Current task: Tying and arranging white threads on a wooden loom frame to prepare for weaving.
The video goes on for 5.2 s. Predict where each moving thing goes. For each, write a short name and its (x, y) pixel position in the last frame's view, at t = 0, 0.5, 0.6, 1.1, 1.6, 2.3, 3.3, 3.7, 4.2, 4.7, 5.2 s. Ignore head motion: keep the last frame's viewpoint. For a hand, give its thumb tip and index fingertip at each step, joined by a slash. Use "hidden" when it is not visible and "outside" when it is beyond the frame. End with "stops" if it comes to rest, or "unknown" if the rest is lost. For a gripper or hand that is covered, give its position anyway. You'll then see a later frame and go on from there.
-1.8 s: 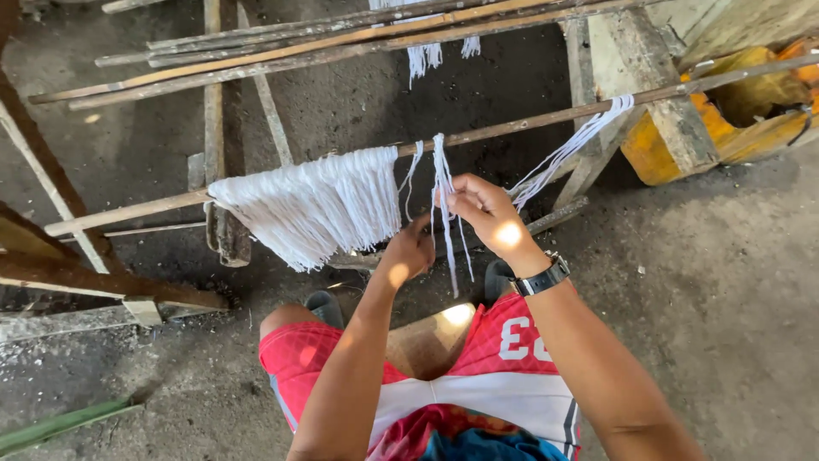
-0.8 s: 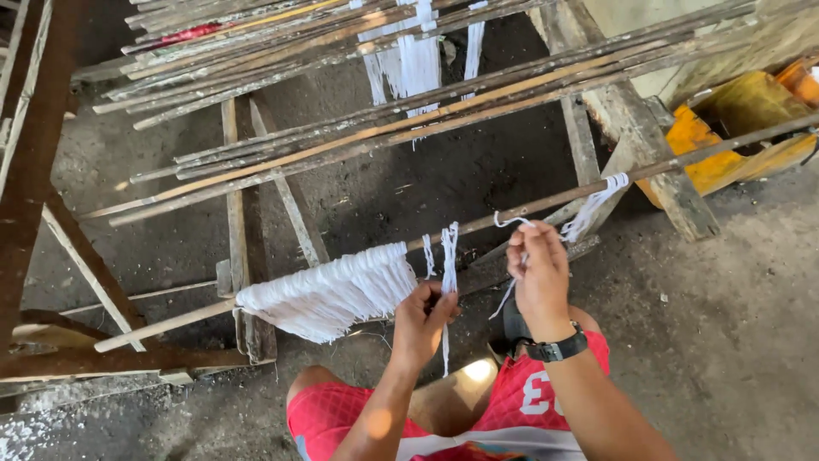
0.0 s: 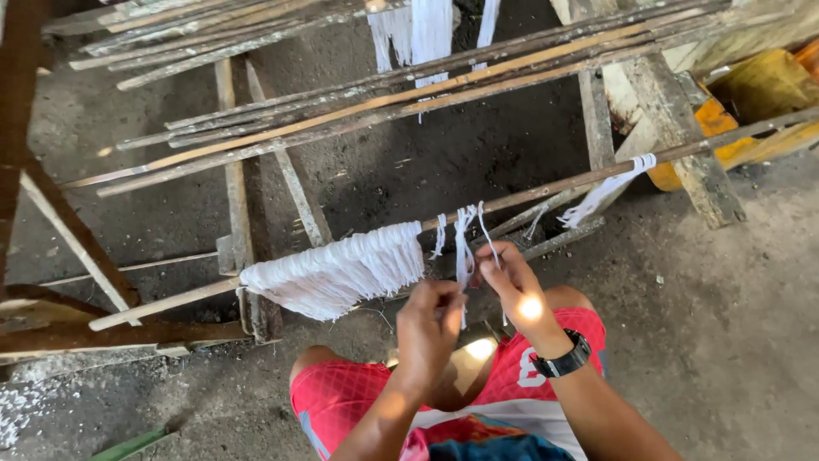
small bunch of white threads: (465, 250) (467, 243) (469, 242) (471, 229) (477, 248) (479, 245) (481, 249) (486, 246) (487, 248) stops
left hand: (460, 297)/(456, 293) (467, 271)/(459, 264) (467, 265)/(457, 252) (462, 252)/(477, 251) (474, 282)/(476, 283) (457, 285)/(465, 292) (450, 304)/(457, 304) (436, 289)/(446, 294) (490, 288)/(485, 281) (470, 318)/(470, 313) (486, 299)/(478, 301)
right hand: (486, 265)/(480, 259) (492, 254)/(481, 254) (498, 248)/(485, 249) (558, 196)/(542, 207) (493, 265)/(487, 257) (484, 273)/(478, 272) (476, 282)/(479, 287) (483, 281)/(483, 277) (481, 290)/(484, 287) (496, 282)/(494, 280) (490, 291)/(491, 288)

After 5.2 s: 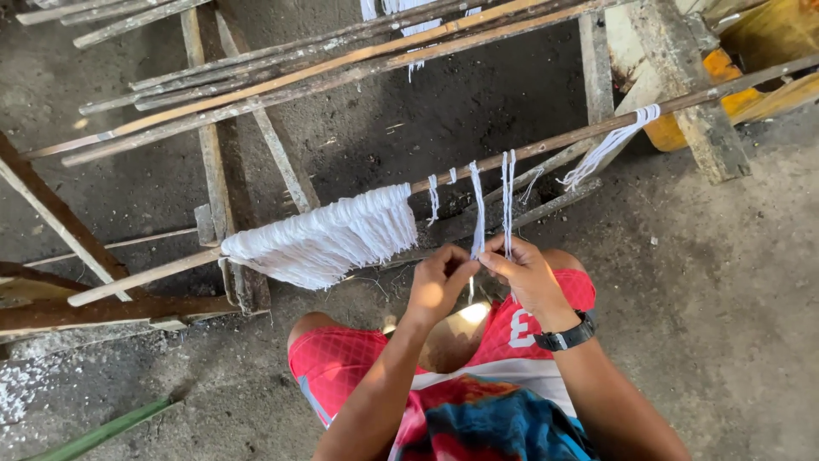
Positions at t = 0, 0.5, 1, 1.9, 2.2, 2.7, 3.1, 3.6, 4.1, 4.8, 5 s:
small bunch of white threads: (482, 215) (475, 211) (484, 211) (501, 206) (503, 195) (485, 203) (491, 208) (491, 211) (490, 211) (543, 184) (502, 184)
left hand: (477, 265)/(470, 267) (474, 263)/(477, 270) (488, 333)/(461, 334) (459, 272)/(464, 273) (463, 258)/(463, 249) (452, 255)/(454, 257) (454, 250)/(465, 254) (465, 266)/(463, 261) (470, 267)/(470, 263) (458, 260)/(459, 249) (440, 237)/(445, 216)
right hand: (481, 257)/(483, 254) (466, 252)/(463, 247) (474, 256)/(470, 255) (498, 244)/(477, 233) (486, 211)/(488, 182) (477, 217)/(471, 214) (478, 238)/(475, 228) (479, 244)/(470, 231) (492, 247)/(477, 229) (537, 179)/(535, 177) (462, 208)/(456, 185)

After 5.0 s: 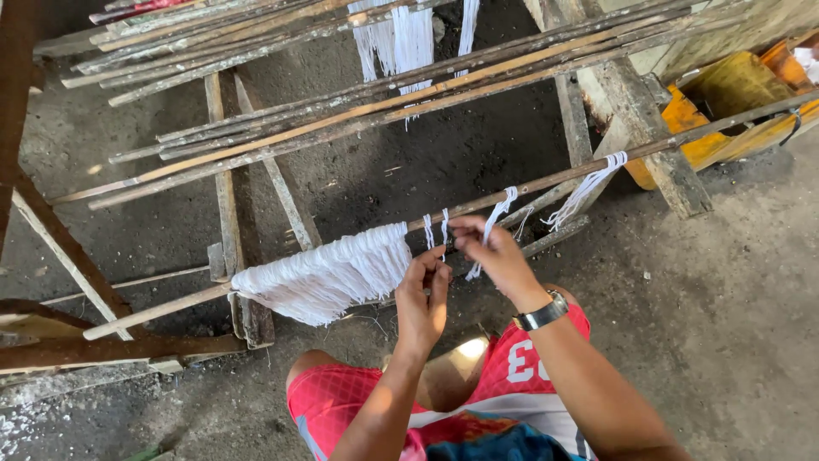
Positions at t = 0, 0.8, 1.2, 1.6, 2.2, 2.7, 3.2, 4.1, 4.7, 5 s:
small bunch of white threads: (494, 220) (504, 224) (481, 238) (535, 228) (536, 228) (536, 220) (536, 227) (529, 227) stops
left hand: (438, 270)/(442, 250) (437, 265)/(441, 265) (445, 263)/(451, 256) (443, 284)/(451, 286) (504, 251)/(503, 238) (531, 246)/(520, 243) (503, 250)/(500, 251) (517, 263)/(517, 266) (519, 265)/(518, 255) (523, 268)/(514, 255)
right hand: (458, 243)/(452, 222) (494, 246)/(487, 238) (457, 282)/(459, 272) (529, 239)/(525, 224) (524, 259)/(524, 253) (518, 266)/(528, 262) (539, 251)/(530, 251) (523, 274)/(526, 264) (526, 279)/(517, 272) (514, 294)/(519, 286)

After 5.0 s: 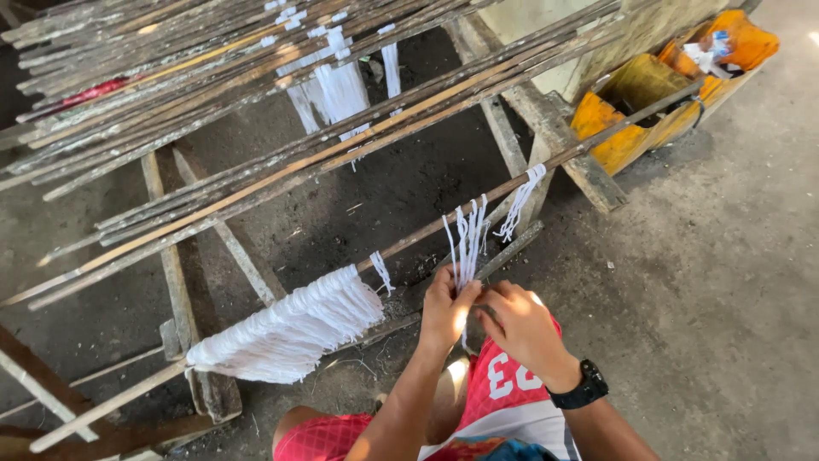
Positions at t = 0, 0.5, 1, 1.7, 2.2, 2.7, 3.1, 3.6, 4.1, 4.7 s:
small bunch of white threads: (468, 246) (504, 232) (528, 217) hidden hidden hidden hidden hidden hidden hidden
small bunch of white threads: hidden hidden hidden (378, 274) (406, 270) stops
left hand: (476, 286)/(468, 274) (480, 316)/(469, 301) (376, 313)/(382, 296) (373, 309)/(366, 280) (413, 322)/(399, 288) (411, 303)/(402, 288) (405, 310)/(406, 312) (411, 319)/(407, 321) (410, 324)/(413, 325) (403, 317)/(407, 322)
right hand: (474, 312)/(477, 304) (496, 208)/(495, 213) (451, 260)/(441, 246) (380, 264)/(387, 272) (396, 273)/(398, 278) (409, 293)/(409, 286) (399, 301)/(400, 295) (402, 307)/(405, 297) (407, 311)/(410, 303) (411, 306)/(409, 299)

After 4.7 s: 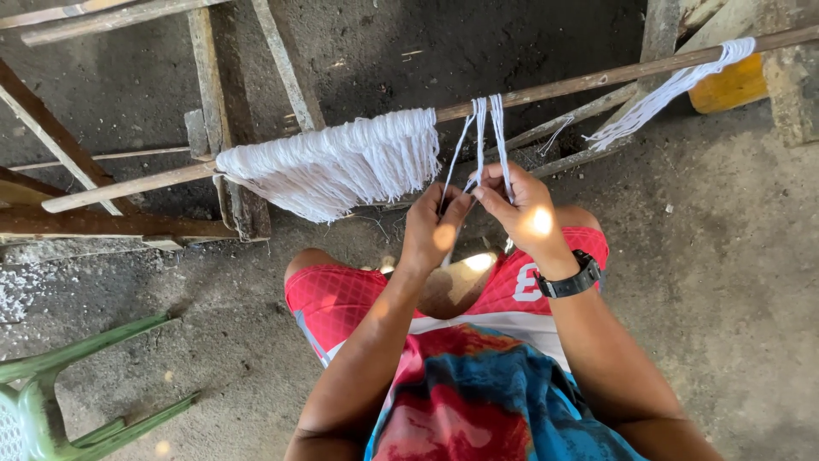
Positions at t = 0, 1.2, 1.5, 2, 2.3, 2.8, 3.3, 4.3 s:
small bunch of white threads: (485, 151) (482, 153) (485, 154) (489, 156) (486, 156) (488, 155) (496, 143) (490, 135)
left hand: (465, 198)/(466, 205) (456, 206)/(448, 176) (455, 185)/(463, 190) (494, 217)/(485, 205) (463, 193)/(466, 203) (466, 242)/(456, 236) (423, 175)/(444, 184) (474, 164)/(474, 159)
right hand: (479, 189)/(480, 180) (464, 183)/(462, 177) (488, 186)/(491, 171) (493, 193)/(497, 183) (489, 195)/(492, 180) (478, 184)/(476, 182) (503, 189)/(504, 182) (505, 155)/(499, 143)

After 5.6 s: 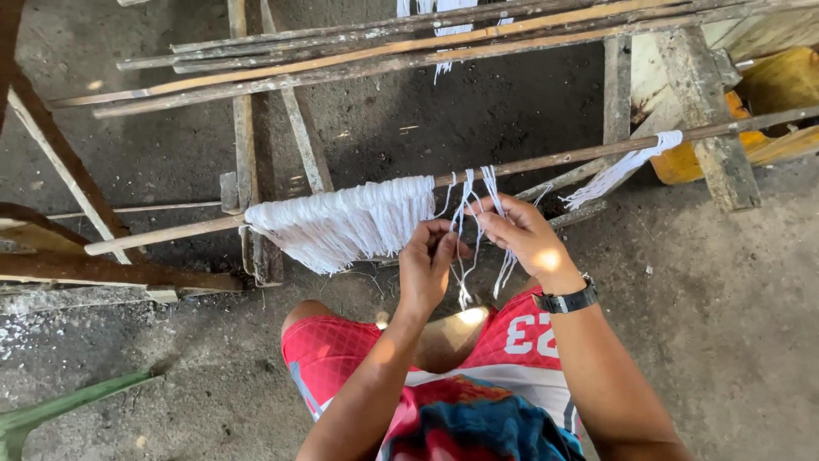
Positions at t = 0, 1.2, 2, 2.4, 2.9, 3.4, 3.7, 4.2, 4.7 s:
small bunch of white threads: (479, 211) (510, 205) (517, 214) (521, 204) (519, 210) (519, 213) (516, 212) (517, 207) (549, 197)
left hand: (451, 235)/(453, 230) (456, 241)/(469, 255) (450, 239)/(448, 228) (465, 221)/(468, 220) (474, 240)/(475, 232) (488, 232)/(489, 230) (511, 234)/(506, 227) (519, 245)/(521, 250) (513, 265)/(520, 272)
right hand: (481, 217)/(474, 212) (513, 203)/(508, 193) (509, 223)/(495, 210) (516, 216)/(504, 217) (515, 228)/(501, 211) (512, 240)/(516, 226) (514, 246)/(517, 232) (507, 224)/(509, 207) (545, 188)/(521, 192)

